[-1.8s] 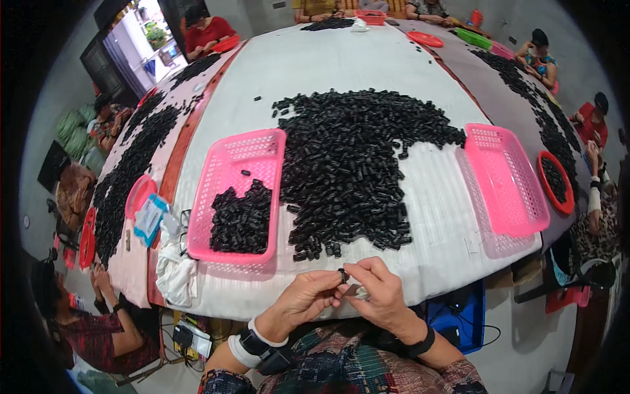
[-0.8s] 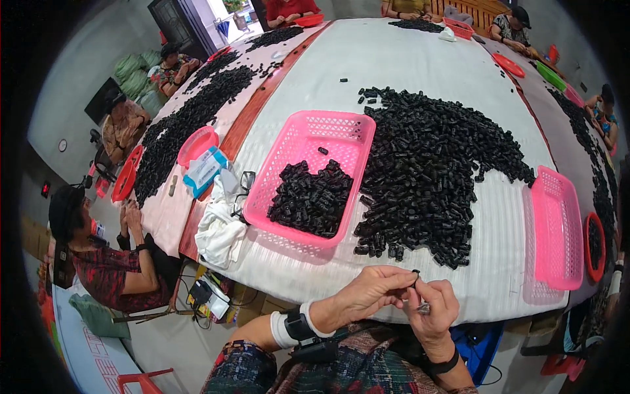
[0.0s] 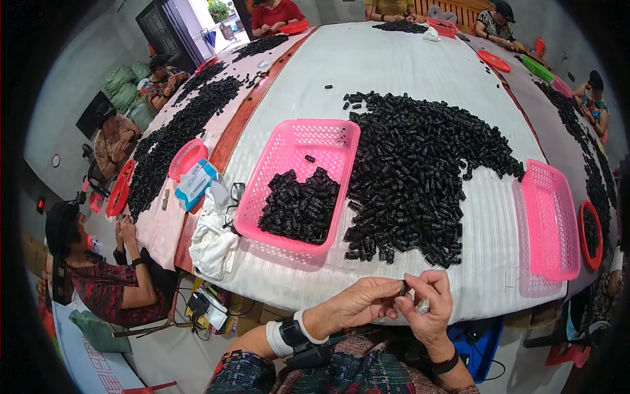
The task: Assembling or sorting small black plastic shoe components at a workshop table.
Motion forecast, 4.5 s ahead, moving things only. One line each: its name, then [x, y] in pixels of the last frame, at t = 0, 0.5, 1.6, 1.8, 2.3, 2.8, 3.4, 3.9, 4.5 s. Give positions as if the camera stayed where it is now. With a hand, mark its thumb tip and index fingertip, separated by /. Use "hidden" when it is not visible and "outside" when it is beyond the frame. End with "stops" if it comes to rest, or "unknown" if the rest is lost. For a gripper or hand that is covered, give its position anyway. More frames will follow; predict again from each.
small trimming knife with white-wrapped handle: [421, 304] [409, 318] [403, 293] [402, 294] [393, 296] [425, 310] [418, 308] [429, 298] [417, 271]
small black plastic component: [405, 288] [399, 284] [396, 298] [396, 302] [395, 291] [408, 306] [346, 261] [299, 223] hidden
left hand: [396, 283]/[407, 292] [392, 281]/[400, 285] [392, 290]/[398, 296] [391, 293]/[399, 296] [389, 287]/[394, 292] [401, 303]/[405, 309] [396, 304]/[403, 307] [288, 214]/[293, 216] [362, 272]/[366, 271]
right hand: [397, 300]/[409, 279] [397, 298]/[409, 285] [411, 293]/[405, 297] [407, 294]/[404, 298] [400, 295]/[401, 299] [398, 316]/[403, 296] [392, 308]/[393, 299] [409, 296]/[413, 294] [420, 283]/[430, 264]

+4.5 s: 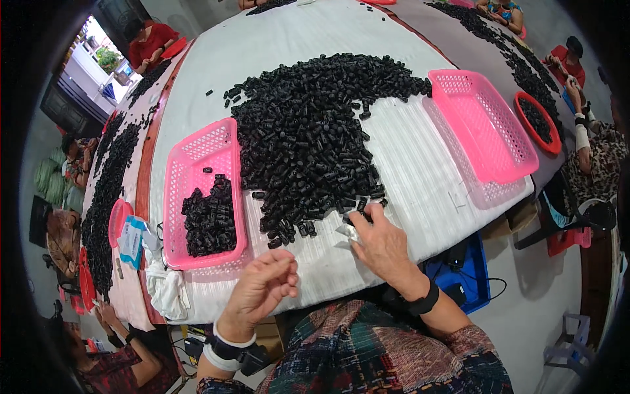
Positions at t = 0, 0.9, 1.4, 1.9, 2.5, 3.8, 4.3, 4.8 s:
small trimming knife with white-wrapped handle: [348, 232] [345, 270] [351, 264] [349, 284] [353, 266] [328, 266] [343, 278] [352, 283]
small black plastic component: hidden [335, 260] [331, 257] [327, 259] [327, 267] [326, 271] [328, 260] [331, 265]
left hand: [282, 260]/[287, 257] [321, 258]/[332, 253] [320, 251]/[331, 245] [317, 259]/[329, 250] [315, 266]/[325, 255] [318, 266]/[326, 261] [318, 260]/[332, 254] [319, 263]/[327, 259]
right hand: [358, 243]/[357, 220] [337, 276]/[327, 251] [334, 269]/[329, 244] [329, 272]/[329, 254] [335, 274]/[335, 259] [333, 267]/[336, 268] [331, 281]/[330, 258] [336, 287]/[332, 258]

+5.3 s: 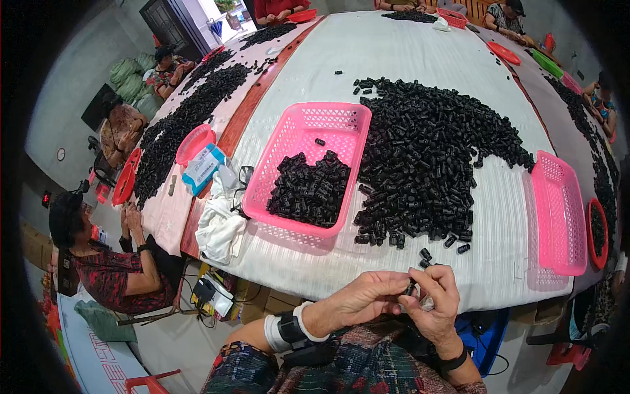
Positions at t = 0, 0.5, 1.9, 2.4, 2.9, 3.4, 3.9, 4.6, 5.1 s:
small trimming knife with white-wrapped handle: [423, 301] [424, 306] [411, 284] [407, 285] [428, 301] [440, 296] [429, 270] [400, 308] [419, 293]
small black plastic component: [411, 286] [411, 280] [404, 292] [403, 292] [415, 294] [410, 300] hidden hidden hidden
small black plastic component: [425, 264] [425, 264] [425, 264] [425, 264] [425, 264] [425, 264] hidden hidden [404, 278]
left hand: [402, 278]/[416, 284] [403, 275]/[414, 283] [398, 283]/[407, 285] [397, 283]/[406, 285] [404, 290]/[414, 291] [403, 300]/[409, 297] [275, 173]/[280, 175] [395, 279]/[397, 276] [395, 276]/[404, 276]
right hand: [399, 301]/[413, 273] [403, 293]/[419, 271] [418, 285]/[412, 287] [413, 286]/[412, 290] [403, 301]/[417, 277] [414, 293]/[420, 283] [428, 275]/[436, 265] [403, 297]/[407, 283] [401, 290]/[412, 268]

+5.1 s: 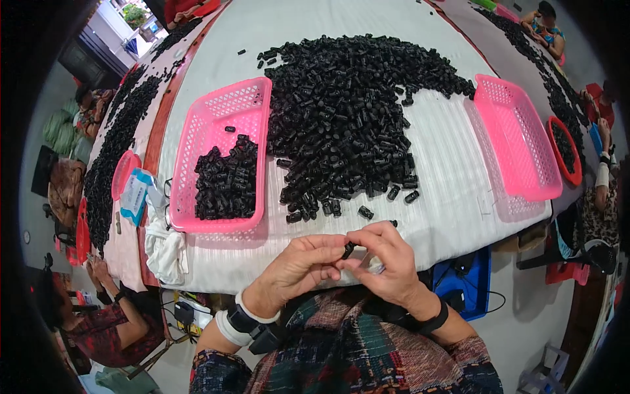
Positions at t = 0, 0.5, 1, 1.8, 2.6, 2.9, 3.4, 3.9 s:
small trimming knife with white-wrapped handle: [370, 262] [373, 275] [375, 283] [357, 251] [347, 259] [361, 243] [352, 247] [350, 246]
right hand: [349, 263]/[353, 237] [350, 260]/[358, 235] [353, 264]/[360, 246] [362, 250]/[361, 254] [353, 261]/[356, 263] [367, 243]/[365, 248] [357, 247]/[357, 252] [354, 246]/[359, 252]

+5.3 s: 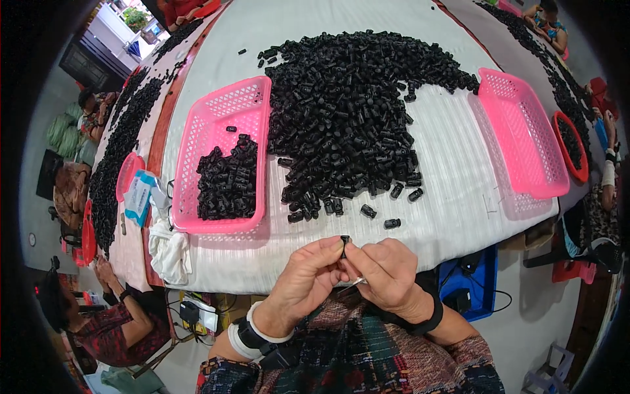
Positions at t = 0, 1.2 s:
small trimming knife with white-wrapped handle: [354, 283] [357, 256]
small black plastic component: [345, 244] [345, 262]
left hand: [335, 243]/[349, 244] [335, 258]/[347, 256]
right hand: [350, 262]/[351, 246] [367, 257]/[362, 249]

